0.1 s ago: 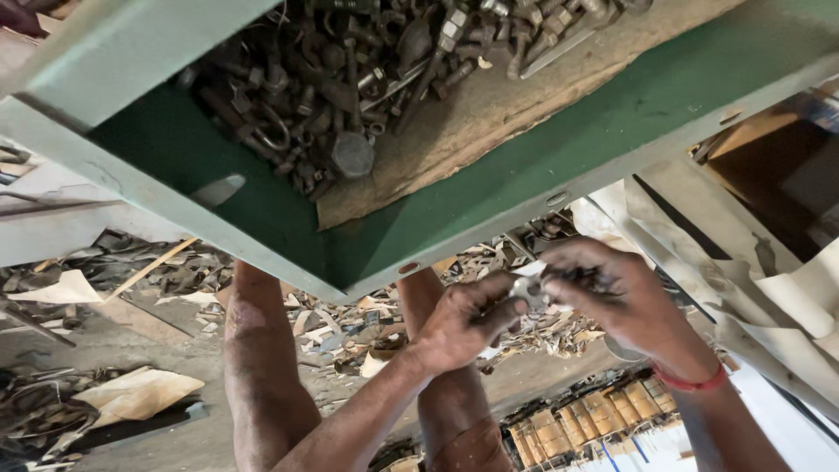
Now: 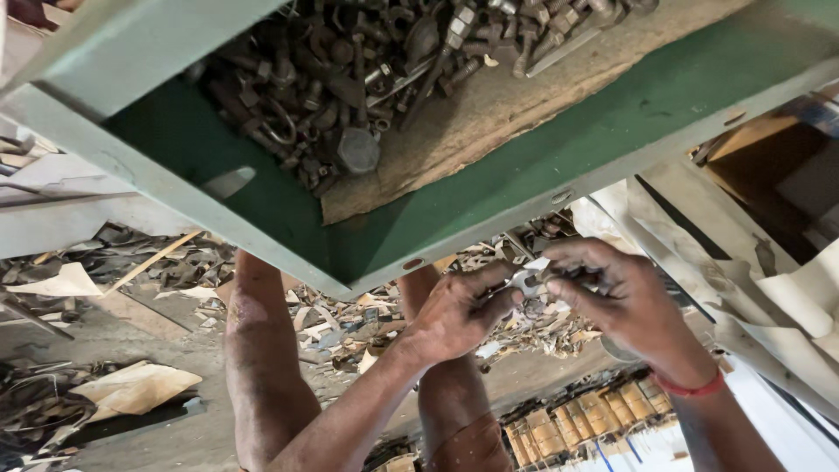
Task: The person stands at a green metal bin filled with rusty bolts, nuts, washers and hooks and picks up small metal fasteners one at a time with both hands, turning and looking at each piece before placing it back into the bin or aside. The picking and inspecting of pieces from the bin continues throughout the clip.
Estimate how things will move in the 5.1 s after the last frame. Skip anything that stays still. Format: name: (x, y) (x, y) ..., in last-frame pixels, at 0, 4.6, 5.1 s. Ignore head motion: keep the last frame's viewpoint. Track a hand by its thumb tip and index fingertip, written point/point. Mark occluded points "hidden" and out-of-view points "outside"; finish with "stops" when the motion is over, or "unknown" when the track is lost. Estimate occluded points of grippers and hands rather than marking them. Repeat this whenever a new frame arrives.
right hand: (551, 288)/(545, 257) outside unknown

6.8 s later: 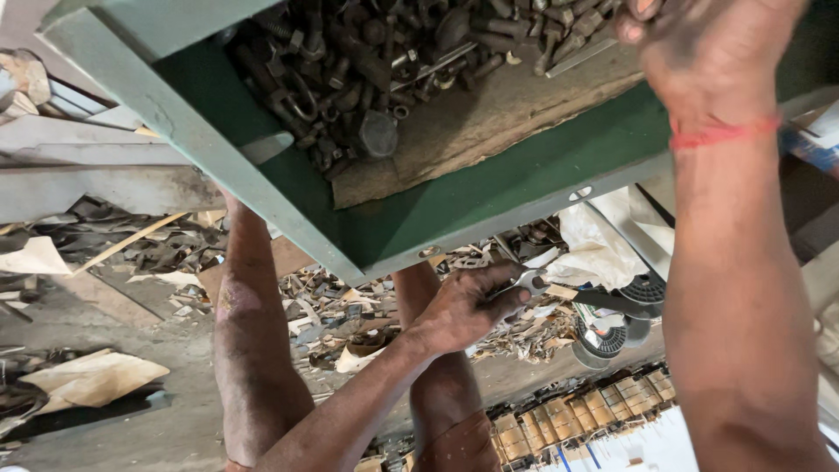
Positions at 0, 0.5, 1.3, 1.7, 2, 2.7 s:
steel hex nut: hidden hidden (656, 244) (683, 268) (664, 272) (552, 281)

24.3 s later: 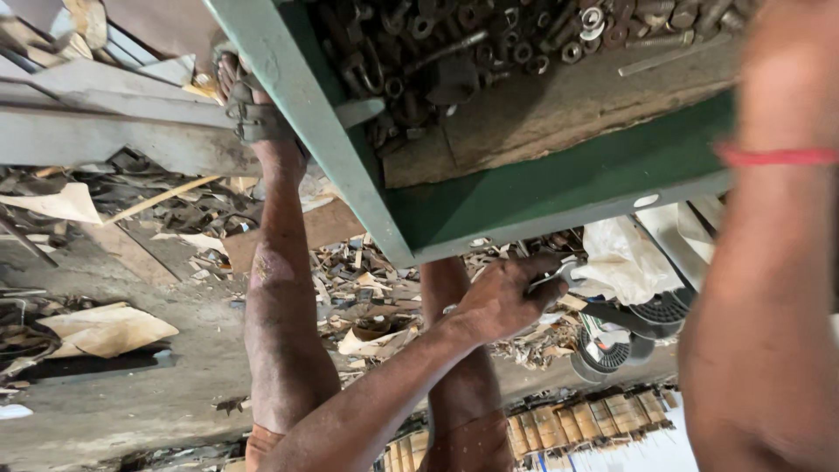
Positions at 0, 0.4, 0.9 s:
right hand: outside outside/(541, 14) (650, 16)/(638, 15)

